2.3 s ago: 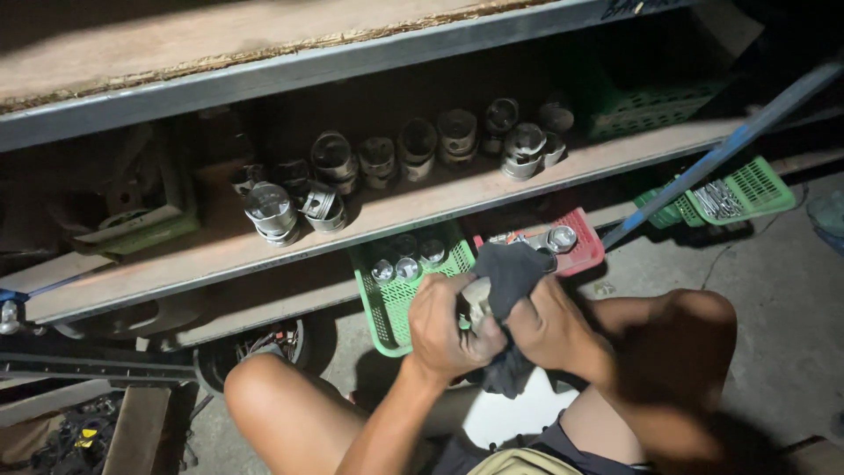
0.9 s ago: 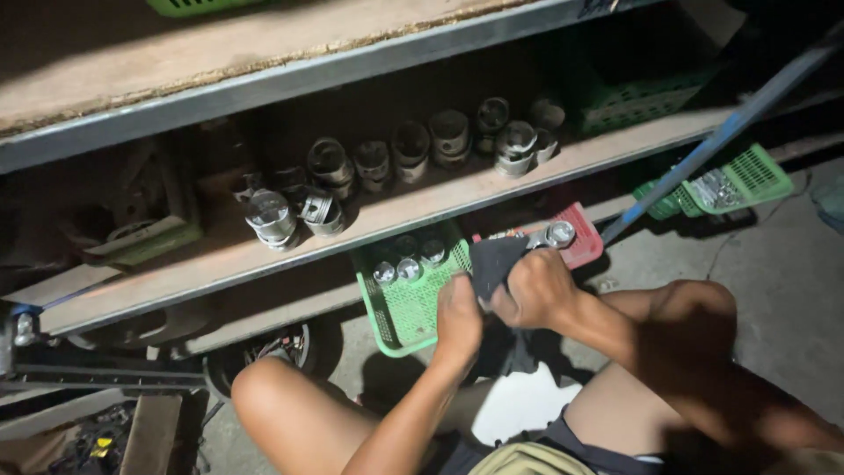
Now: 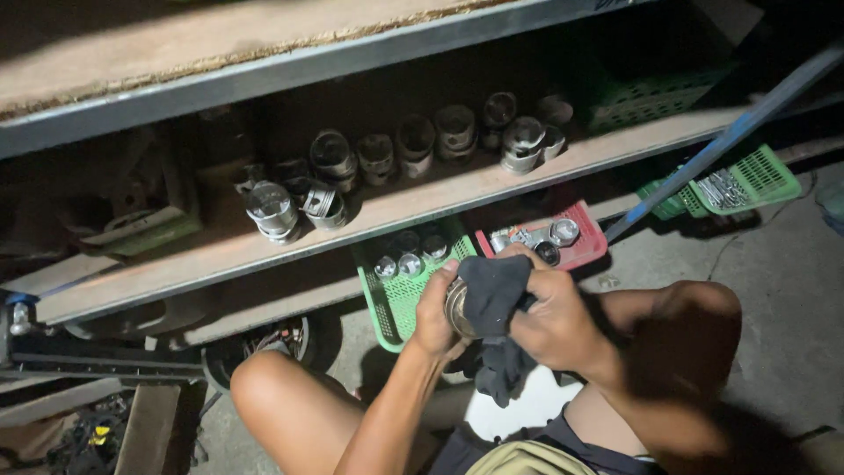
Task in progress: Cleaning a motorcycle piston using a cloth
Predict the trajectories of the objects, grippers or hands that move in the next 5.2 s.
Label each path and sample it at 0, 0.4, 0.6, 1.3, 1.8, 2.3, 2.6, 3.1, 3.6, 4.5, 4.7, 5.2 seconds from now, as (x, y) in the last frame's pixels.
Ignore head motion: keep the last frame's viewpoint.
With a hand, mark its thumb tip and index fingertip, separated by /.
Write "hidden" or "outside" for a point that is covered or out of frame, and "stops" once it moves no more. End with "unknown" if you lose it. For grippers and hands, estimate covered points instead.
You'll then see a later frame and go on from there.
stained metal piston: (468, 306) (479, 316) (474, 314) (481, 336) (489, 323) (472, 306) (476, 303) (484, 312) (465, 303) (438, 287) stops
dark gray cloth: (498, 313) (510, 320) (521, 319) (523, 330) (525, 322) (505, 316) (506, 315) (526, 300) (484, 308) (461, 294) stops
left hand: (451, 265)/(479, 275) (460, 265)/(489, 282) (456, 273)/(477, 296) (462, 276)/(498, 291) (475, 283)/(506, 309) (438, 272)/(485, 284) (443, 274)/(490, 282) (449, 277)/(494, 296) (431, 283)/(474, 283) (461, 303)/(444, 273) (429, 286)/(445, 266) (434, 281)/(446, 267)
right hand: (468, 316)/(486, 316) (484, 307)/(499, 323) (513, 311)/(519, 316) (519, 338)/(513, 337) (520, 317)/(506, 295) (491, 338)/(494, 292) (481, 325)/(505, 296) (518, 279)/(539, 268) (496, 318)/(493, 304) (457, 317)/(468, 288) (461, 308)/(473, 289) (461, 299)/(471, 284)

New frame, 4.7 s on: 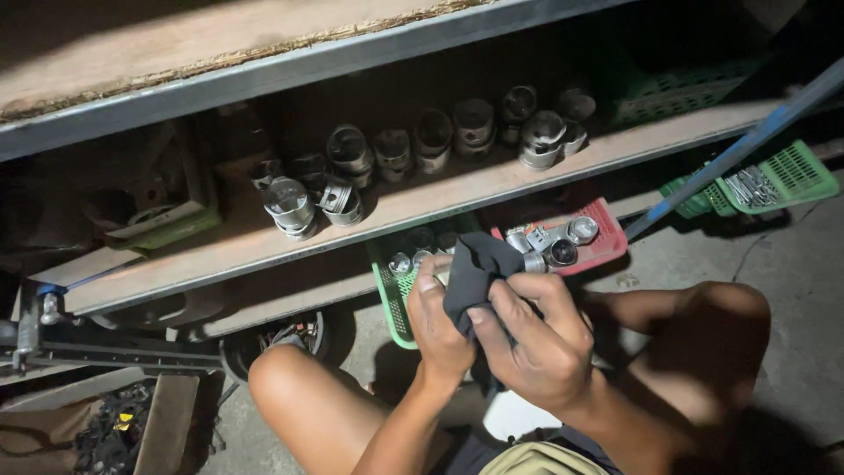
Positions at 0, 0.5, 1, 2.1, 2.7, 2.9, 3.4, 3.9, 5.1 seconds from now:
stained metal piston: (455, 286) (453, 282) (450, 279) (464, 305) (462, 292) (466, 295) (462, 299) (475, 287) (520, 311)
dark gray cloth: (480, 290) (480, 286) (481, 287) (527, 323) (501, 317) (501, 306) (502, 318) (502, 317) (511, 361)
left hand: (445, 283)/(461, 263) (450, 278)/(462, 264) (457, 278)/(446, 260) (424, 275)/(476, 283) (426, 271)/(470, 262) (428, 261)/(463, 265) (439, 257)/(462, 282) (449, 277)/(470, 270) (540, 339)/(524, 275)
right hand: (478, 305)/(491, 287) (478, 297)/(488, 282) (464, 275)/(480, 272) (561, 258)/(533, 241) (495, 305)/(481, 278) (508, 276)/(497, 297) (472, 324)/(482, 294) (503, 296)/(489, 266) (558, 280)/(527, 269)

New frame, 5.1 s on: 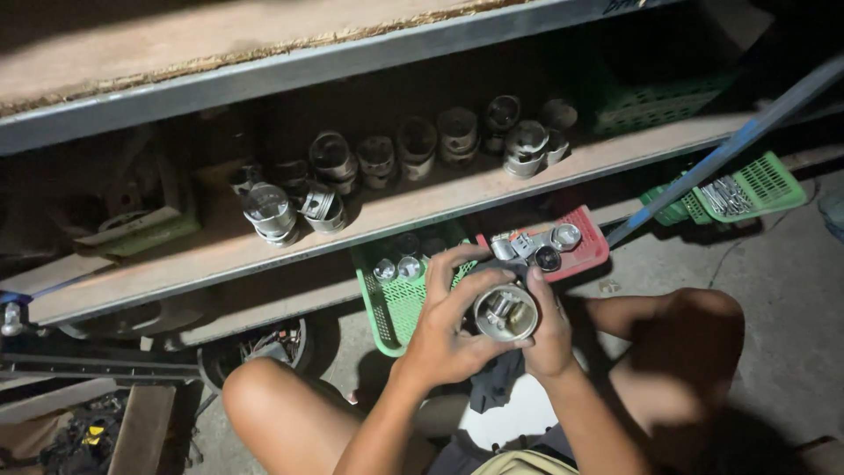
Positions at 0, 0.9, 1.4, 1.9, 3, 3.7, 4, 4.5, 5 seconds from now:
stained metal piston: (505, 313) (494, 303) (471, 292) (470, 292) (458, 261) (456, 260) (467, 254) (467, 261) (465, 268)
dark gray cloth: (497, 363) (559, 321) (523, 330) (500, 341) (498, 306) (498, 334) (511, 327) (517, 338) (507, 317)
left hand: (525, 341)/(508, 277) (522, 319)/(484, 269) (507, 333)/(476, 248) (440, 260)/(465, 252) (460, 275)/(442, 252) (465, 270)/(435, 243) (458, 267)/(450, 246) (428, 269)/(446, 250) (442, 271)/(446, 266)
right hand: (543, 281)/(513, 271) (660, 362)/(671, 313) (529, 343)/(532, 324) (503, 344)/(506, 325) (492, 326)/(488, 309) (500, 328)/(477, 317) (519, 316)/(502, 301) (533, 332)/(515, 312) (525, 313)/(520, 304)

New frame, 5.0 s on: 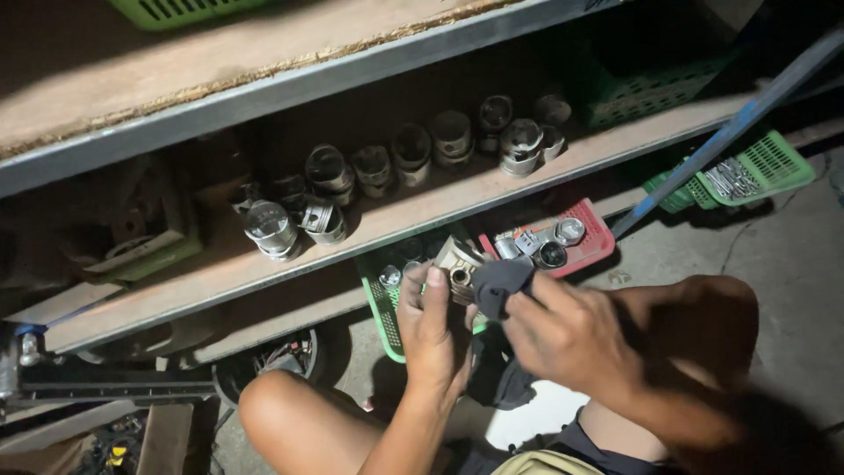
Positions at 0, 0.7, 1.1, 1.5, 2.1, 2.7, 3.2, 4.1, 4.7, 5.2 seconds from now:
stained metal piston: (458, 270) (454, 272) (469, 269) (456, 274) (449, 282) (444, 282) (435, 287) stops
dark gray cloth: (502, 317) (499, 328) (488, 307) (476, 313) (510, 322) (482, 309) (472, 310) (492, 323) (488, 331) (483, 307)
left hand: (434, 275)/(439, 269) (410, 267)/(466, 247) (443, 277)/(467, 262) (434, 280)/(459, 277) (410, 264)/(463, 259) (425, 273)/(452, 269) (392, 284)/(440, 277) (403, 267)/(439, 267) (398, 276)/(435, 274) (399, 269)/(431, 269)
right hand: (520, 311)/(514, 303) (516, 332)/(500, 315) (502, 326)/(484, 303) (491, 303)/(482, 294) (527, 311)/(505, 303) (485, 311)/(471, 295) (468, 326)/(461, 311) (468, 318)/(470, 296) (463, 309)/(459, 296) (483, 307)/(459, 299)

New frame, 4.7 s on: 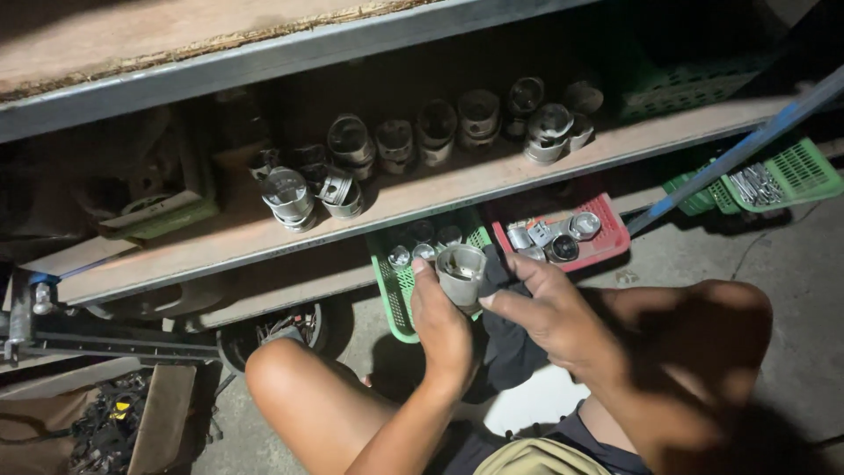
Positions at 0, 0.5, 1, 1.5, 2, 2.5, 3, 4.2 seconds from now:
stained metal piston: (462, 277) (458, 276) (448, 271) (453, 275) (458, 276) (466, 282) (484, 298) (506, 276)
dark gray cloth: (508, 323) (507, 298) (484, 295) (524, 320) (508, 306) (502, 319) (552, 321) (549, 329)
left hand: (419, 259)/(456, 260) (420, 251)/(451, 255) (402, 268)/(445, 259) (413, 255)/(462, 249) (428, 253)/(469, 251) (423, 255)/(468, 258) (416, 262)/(481, 270) (511, 317)/(486, 242)
right hand: (483, 299)/(481, 285) (506, 298)/(483, 288) (482, 310)/(473, 286) (549, 279)/(529, 265) (507, 313)/(502, 284) (506, 310)/(500, 285) (571, 298)/(574, 272) (563, 314)/(559, 281)

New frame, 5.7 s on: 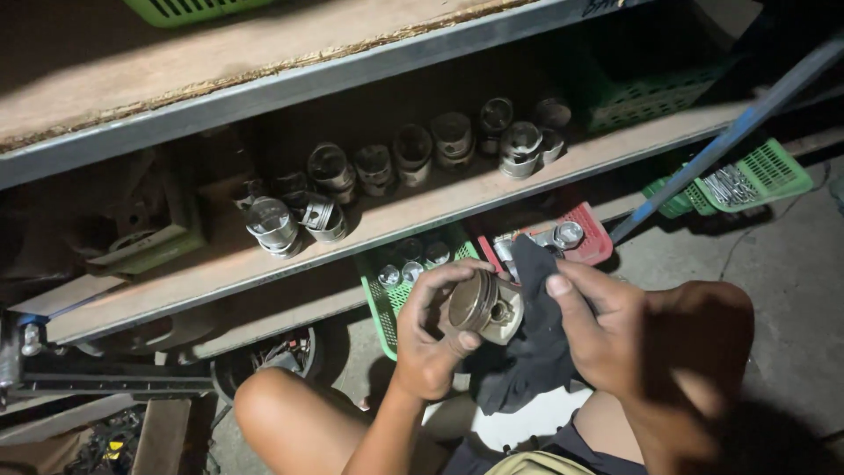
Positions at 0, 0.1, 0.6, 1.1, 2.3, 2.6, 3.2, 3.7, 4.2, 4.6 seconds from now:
stained metal piston: (485, 306) (485, 306) (497, 327) (472, 299) (477, 311) (484, 312) stops
dark gray cloth: (534, 330) (532, 331) (545, 329) (531, 325) (522, 303) (526, 306) (528, 309) (528, 317) (543, 348) (549, 354)
left hand: (481, 340)/(473, 275) (490, 342)/(471, 280) (492, 351)/(480, 268) (449, 300)/(467, 264) (481, 316)/(476, 270) (491, 323)/(488, 268) (494, 334)/(491, 271) (493, 319)/(493, 281) (476, 317)/(484, 271) (484, 322)/(483, 285)
right hand: (559, 286)/(536, 266) (557, 303)/(544, 275) (551, 287)/(544, 261) (529, 295)/(516, 278) (516, 297)/(519, 279) (524, 299)/(528, 283) (523, 307)/(530, 290) (524, 314)/(530, 293) (538, 318)/(527, 297) (527, 325)/(517, 304)

